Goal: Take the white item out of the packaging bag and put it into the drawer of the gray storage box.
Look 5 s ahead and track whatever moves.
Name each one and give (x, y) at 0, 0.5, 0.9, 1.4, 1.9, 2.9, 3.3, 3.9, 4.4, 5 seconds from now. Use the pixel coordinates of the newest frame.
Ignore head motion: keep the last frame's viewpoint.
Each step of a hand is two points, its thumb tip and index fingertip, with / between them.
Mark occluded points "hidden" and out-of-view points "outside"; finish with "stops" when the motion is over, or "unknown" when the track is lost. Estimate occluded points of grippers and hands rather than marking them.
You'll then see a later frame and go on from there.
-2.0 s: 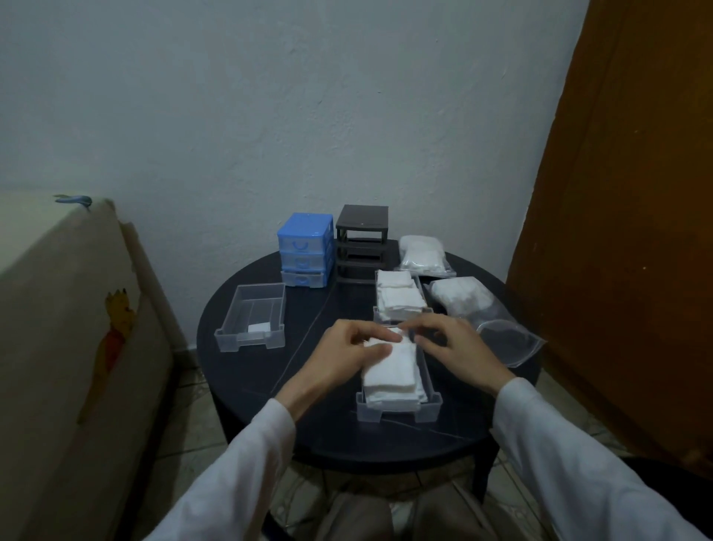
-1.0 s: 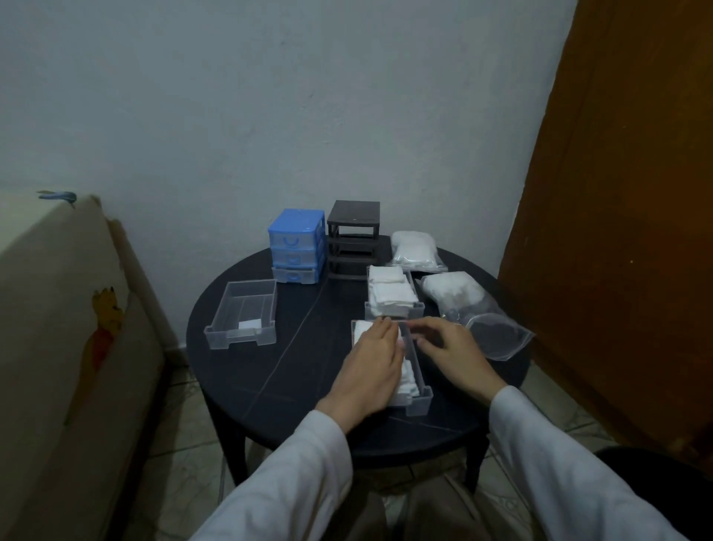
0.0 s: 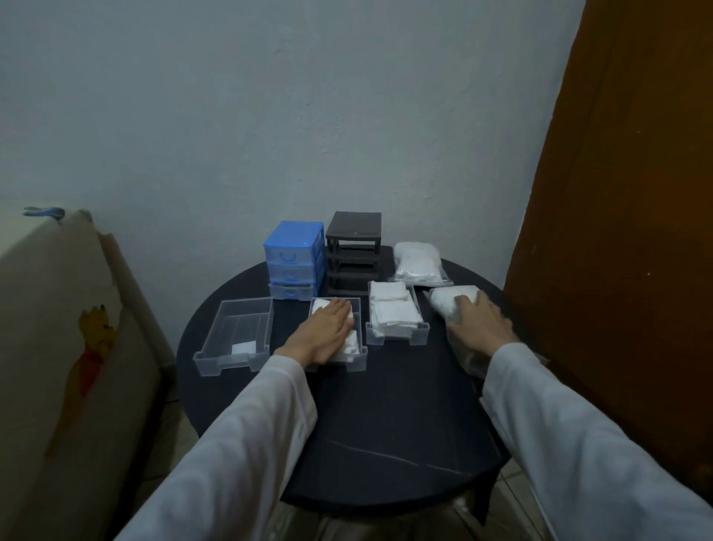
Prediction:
clear plastic drawer full of white pads: (338, 334) (344, 318) (338, 319) stops
open clear zip bag of white pads: (466, 321) (459, 338) (461, 339) (503, 339) (521, 312) (495, 335) (490, 330) (502, 342) (509, 348) (495, 327)
left hand: (351, 318)/(345, 300) (359, 301)/(354, 284) (395, 295)/(402, 276) (470, 304)/(468, 284) (503, 272)/(500, 227) (491, 263)/(499, 256) (478, 256)/(485, 248) (474, 263)/(479, 249) (464, 293)/(485, 270) (478, 286)/(486, 280)
right hand: (446, 319)/(456, 297) (441, 335)/(450, 300) (452, 318)/(465, 288) (495, 317)/(505, 289) (530, 273)/(547, 230) (518, 265)/(507, 258) (515, 272)/(499, 256) (510, 289)/(501, 275) (501, 311)/(499, 296) (515, 299)/(499, 288)

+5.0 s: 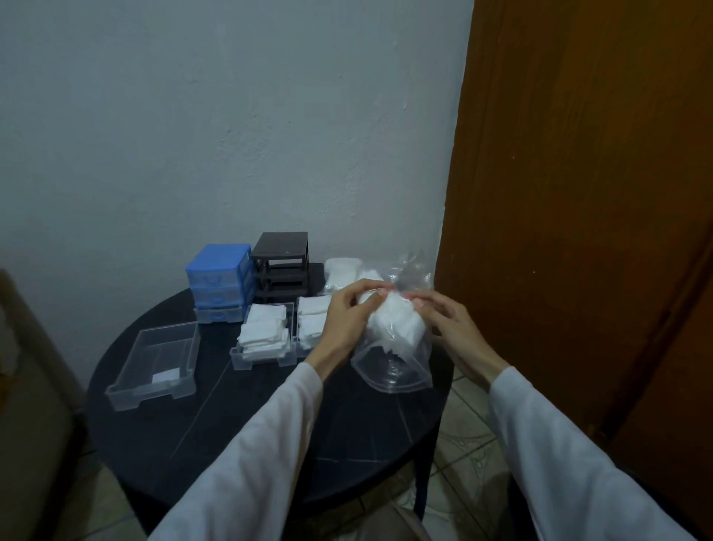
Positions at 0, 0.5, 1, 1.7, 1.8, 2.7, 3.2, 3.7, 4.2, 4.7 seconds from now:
clear plastic drawer with white label: (156, 366) (156, 366) (156, 366) (156, 366) (156, 366) (156, 366) (156, 366) (155, 372) (247, 388) (311, 400)
open clear zip bag of white pads: (396, 326) (408, 339) (417, 337) (422, 355) (424, 356) (405, 344) (394, 334) (389, 336) (389, 341) (384, 350)
left hand: (384, 292)/(391, 286) (387, 326)/(404, 298) (407, 320)/(411, 318) (413, 337)/(423, 331) (418, 344)/(431, 343) (359, 318)/(375, 303) (179, 349)/(155, 330) (139, 378)/(134, 360) (204, 388)/(220, 344) (273, 399)/(287, 365)
right hand: (415, 301)/(402, 292) (417, 318)/(405, 317) (421, 322)/(419, 311) (428, 332)/(421, 325) (433, 331)/(425, 324) (414, 322)/(403, 310) (357, 349)/(364, 327) (352, 350)/(359, 327) (354, 358)/(360, 337) (372, 348)/(364, 326)

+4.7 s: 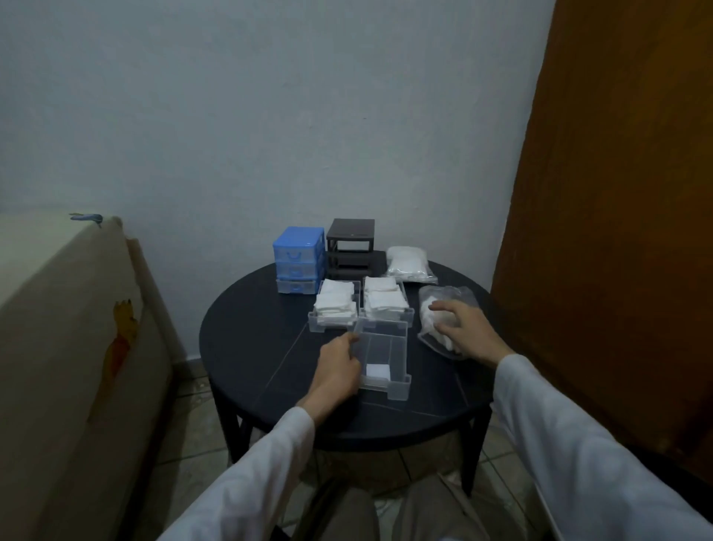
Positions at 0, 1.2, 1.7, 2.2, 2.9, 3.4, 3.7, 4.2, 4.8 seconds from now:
white gauze pad: hidden hidden hidden (481, 332) (510, 332) (469, 316) (406, 331) (371, 367) (367, 370)
left hand: (346, 354)/(357, 329) (464, 316)/(477, 318) (468, 337)/(478, 316) (470, 332)/(478, 313) (467, 333)/(486, 317) (407, 307)/(418, 296) (360, 328)/(365, 309) (353, 339)/(357, 314) (354, 334)/(355, 311)
right hand: (434, 321)/(427, 303) (484, 334)/(485, 330) (481, 334)/(486, 331) (474, 334)/(488, 331) (518, 331)/(517, 329) (482, 316)/(478, 309) (419, 330)/(412, 311) (369, 350)/(378, 355) (371, 352)/(371, 353)

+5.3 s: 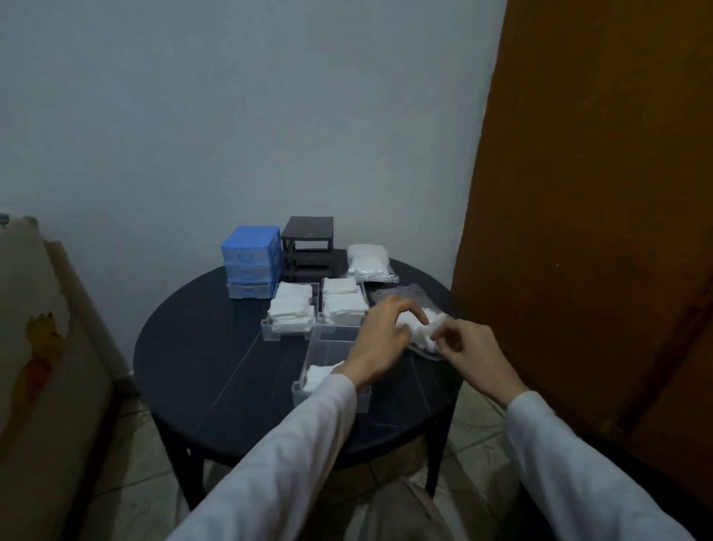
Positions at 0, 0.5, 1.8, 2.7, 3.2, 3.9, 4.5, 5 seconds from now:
white gauze pad: hidden hidden (458, 334) (388, 323) (334, 341) (324, 363) (332, 359) (332, 359)
left hand: (404, 325)/(425, 320) (427, 333)/(446, 326) (432, 330)/(445, 313) (323, 323)/(332, 307) (317, 345)/(324, 321) (314, 347)/(318, 318) (312, 329)/(319, 311) (416, 319)/(428, 308)
right hand: (436, 339)/(427, 335) (450, 347)/(443, 332) (463, 336)/(457, 330) (399, 326)/(399, 298) (341, 333)/(336, 330) (318, 367)/(319, 346) (338, 344)/(332, 333) (444, 339)/(441, 343)

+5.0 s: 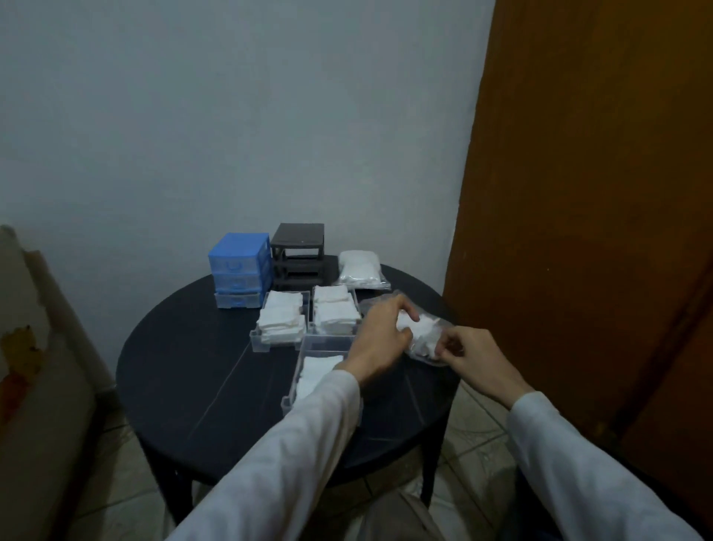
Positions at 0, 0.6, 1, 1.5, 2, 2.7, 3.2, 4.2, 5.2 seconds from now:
white gauze pad: hidden hidden (434, 336) (436, 335) (464, 330) (364, 332) (326, 349) (329, 359) (323, 357)
left hand: (408, 329)/(419, 318) (419, 326)/(428, 330) (421, 341)/(428, 317) (415, 339)/(427, 318) (436, 338)/(433, 313) (311, 339)/(321, 326) (302, 355)/(305, 331) (298, 356)/(302, 331) (420, 330)/(437, 328)
right hand: (437, 349)/(433, 352) (427, 344)/(430, 329) (437, 337)/(434, 324) (440, 336)/(439, 330) (476, 320)/(467, 320) (371, 320)/(359, 321) (332, 340)/(320, 339) (306, 386)/(305, 348) (446, 352)/(433, 351)

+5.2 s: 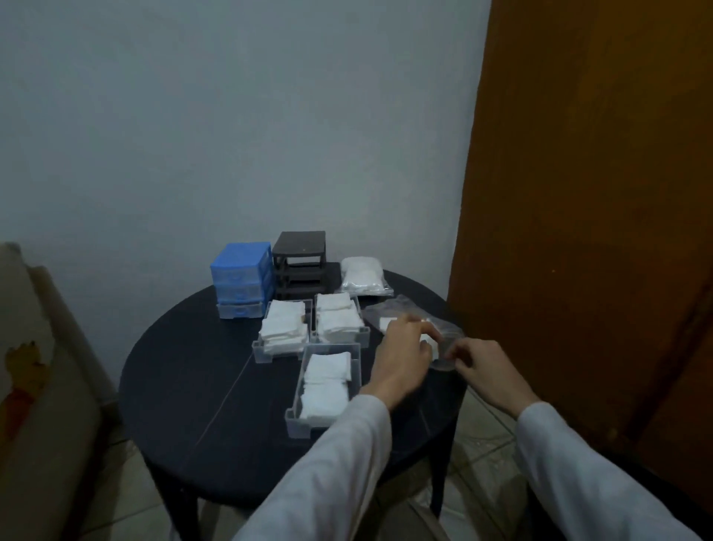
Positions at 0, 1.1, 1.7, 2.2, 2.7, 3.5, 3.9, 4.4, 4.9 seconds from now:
white gauze pad: hidden (436, 341) (441, 342) (463, 344) (452, 329) (321, 393) (319, 392) (315, 402) (335, 394)
left hand: (424, 337)/(441, 335) (425, 355)/(426, 324) (426, 355)/(424, 324) (432, 351)/(439, 330) (407, 336)/(421, 312) (307, 366)/(308, 346) (303, 365)/(308, 346) (303, 366)/(309, 345) (333, 342)/(346, 320)
right hand: (452, 358)/(439, 358) (443, 347)/(436, 343) (444, 347)/(441, 338) (465, 343)/(463, 338) (460, 320)/(455, 313) (341, 374)/(331, 370) (327, 382)/(322, 370) (312, 404)/(308, 380) (388, 354)/(378, 349)

